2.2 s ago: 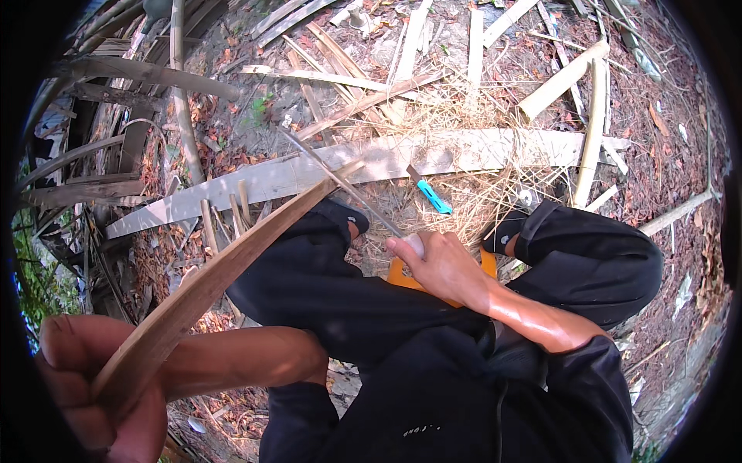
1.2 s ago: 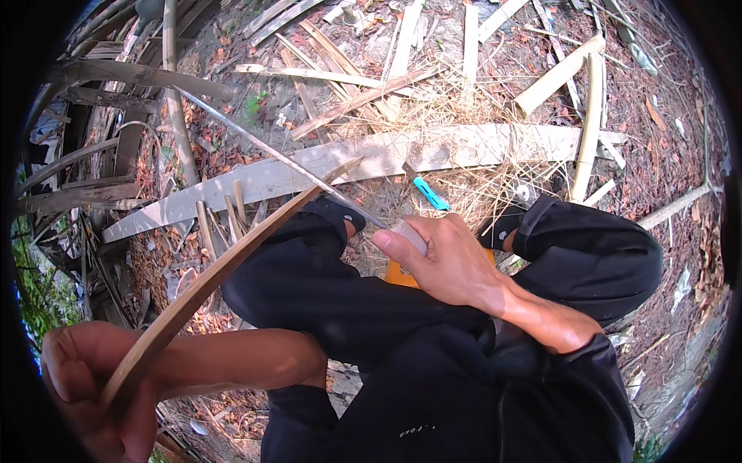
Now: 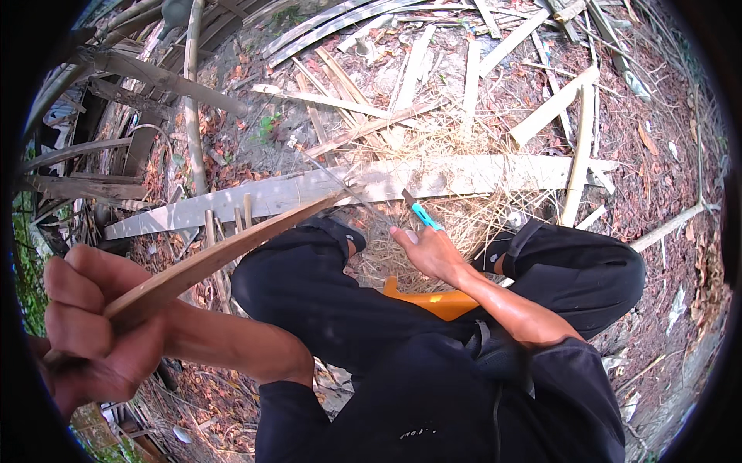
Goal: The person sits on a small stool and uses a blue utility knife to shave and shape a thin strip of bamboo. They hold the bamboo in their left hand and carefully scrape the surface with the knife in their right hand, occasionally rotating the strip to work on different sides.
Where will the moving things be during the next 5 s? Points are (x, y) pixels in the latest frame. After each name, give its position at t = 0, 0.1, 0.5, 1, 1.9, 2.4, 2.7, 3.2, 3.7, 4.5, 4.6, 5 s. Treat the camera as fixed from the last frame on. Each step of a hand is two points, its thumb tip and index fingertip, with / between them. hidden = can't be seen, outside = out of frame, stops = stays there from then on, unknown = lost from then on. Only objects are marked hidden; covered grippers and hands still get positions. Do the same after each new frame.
thin bamboo strip: (218, 255) (212, 218) (227, 241) (198, 232) (222, 229) (198, 208) (201, 208) (209, 208) (211, 240) (217, 243) (213, 240) (223, 245)
machete with wooden handle: (362, 200) (365, 176) (327, 186) (383, 191) (364, 183) (384, 180) (440, 101) (463, 105) stops
blue utility knife: (422, 214) (422, 214) (422, 214) (422, 214) (422, 214) (422, 214) (422, 214) (405, 218) (399, 223) (370, 169) (341, 167) (308, 232)
left hand: (57, 341)/(79, 327) (86, 323)/(83, 330) (89, 337)/(89, 348) unknown
right hand: (387, 228)/(414, 254) (394, 218)/(421, 246) (370, 217)/(395, 239) (409, 204)/(429, 232) (407, 226)/(424, 242) (427, 217)/(438, 233) (451, 145)/(466, 143) (423, 221)/(428, 210) (419, 225)/(416, 218) (405, 194)/(413, 189) (376, 195)/(383, 186) (318, 257)/(316, 217)

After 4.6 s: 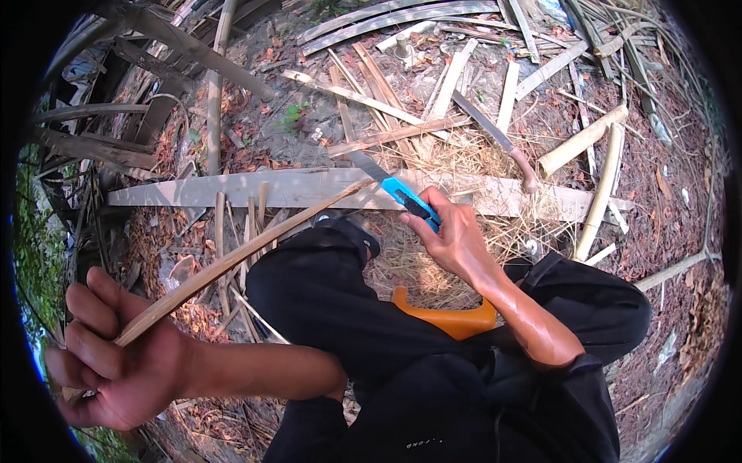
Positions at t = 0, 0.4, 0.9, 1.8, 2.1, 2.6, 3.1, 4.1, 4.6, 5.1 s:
thin bamboo strip: (241, 253) (251, 260) (179, 345) (158, 427) (155, 449) (213, 462) (213, 446) (243, 305) (250, 268) (196, 319)
blue utility knife: (402, 194) (346, 253) (259, 343) (356, 286) (306, 419) (452, 264) (292, 459) (429, 236) (372, 222) (305, 258)
left hand: (67, 384)/(96, 377) (72, 384)/(105, 393) unknown
right hand: (412, 220)/(418, 211) (356, 284)/(359, 241) (321, 385)/(303, 336) (380, 310)/(399, 303) (357, 413)/(364, 383) (422, 282)/(434, 276) outside/(364, 448) (412, 244)/(420, 249) (378, 239)/(391, 246) (326, 295)/(355, 300)

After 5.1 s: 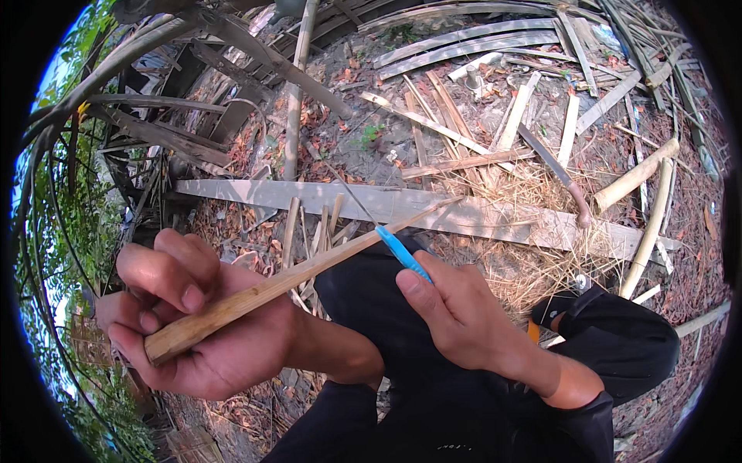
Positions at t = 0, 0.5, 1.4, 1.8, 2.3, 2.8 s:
thin bamboo strip: (307, 270) (267, 286) (328, 230) (350, 254) (354, 236) (383, 265)
blue utility knife: (394, 244) (389, 275) (434, 265) (389, 270) (465, 238) (446, 242)
left hand: (116, 336)/(161, 320) (113, 316)/(163, 297) (88, 273)/(137, 252) (94, 329)/(142, 290) (77, 291)/(123, 230) (102, 368)/(129, 289)
right hand: (402, 279)/(421, 292) (386, 344)/(423, 345) (443, 288)/(458, 302) (395, 307)/(427, 312) (466, 256)/(476, 268) (447, 252)/(462, 268)

